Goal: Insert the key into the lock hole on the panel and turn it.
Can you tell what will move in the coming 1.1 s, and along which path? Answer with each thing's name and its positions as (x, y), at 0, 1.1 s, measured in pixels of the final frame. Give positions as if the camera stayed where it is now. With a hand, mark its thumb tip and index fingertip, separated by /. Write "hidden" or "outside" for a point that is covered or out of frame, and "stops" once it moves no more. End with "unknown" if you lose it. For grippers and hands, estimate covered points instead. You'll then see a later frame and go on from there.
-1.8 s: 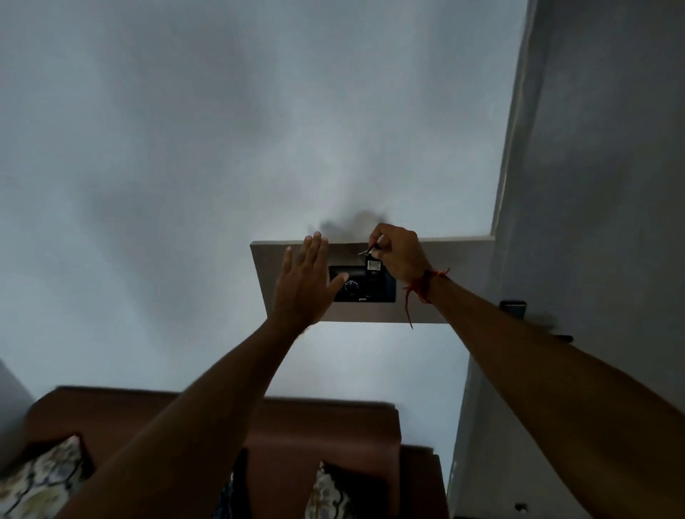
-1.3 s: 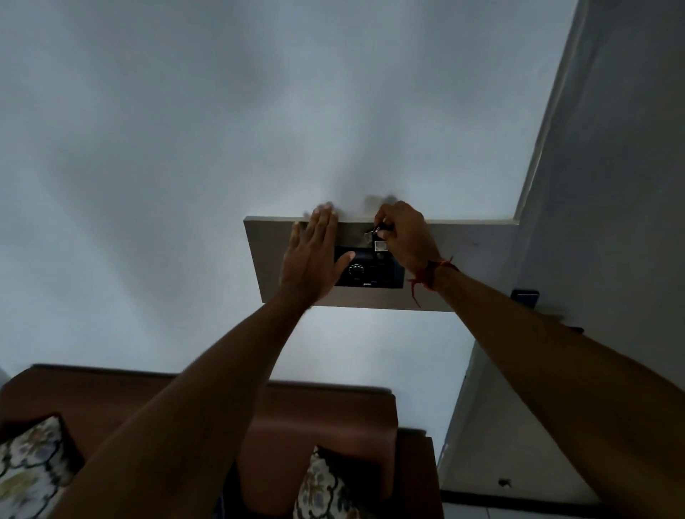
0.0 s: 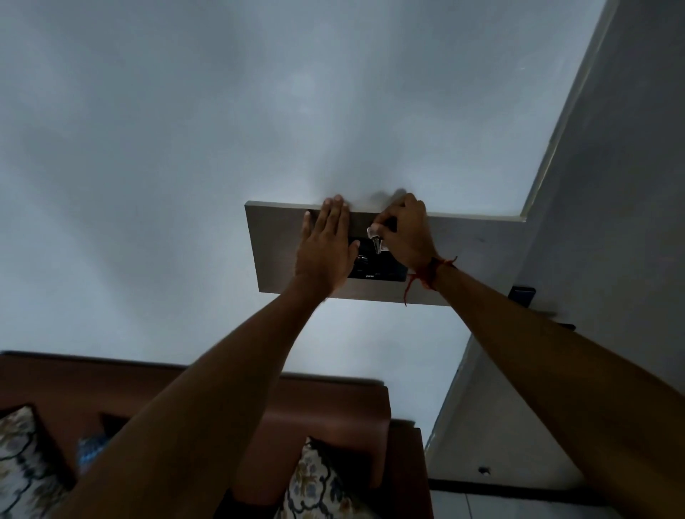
right hand: (372, 229)/(376, 228) (399, 231)/(391, 232)

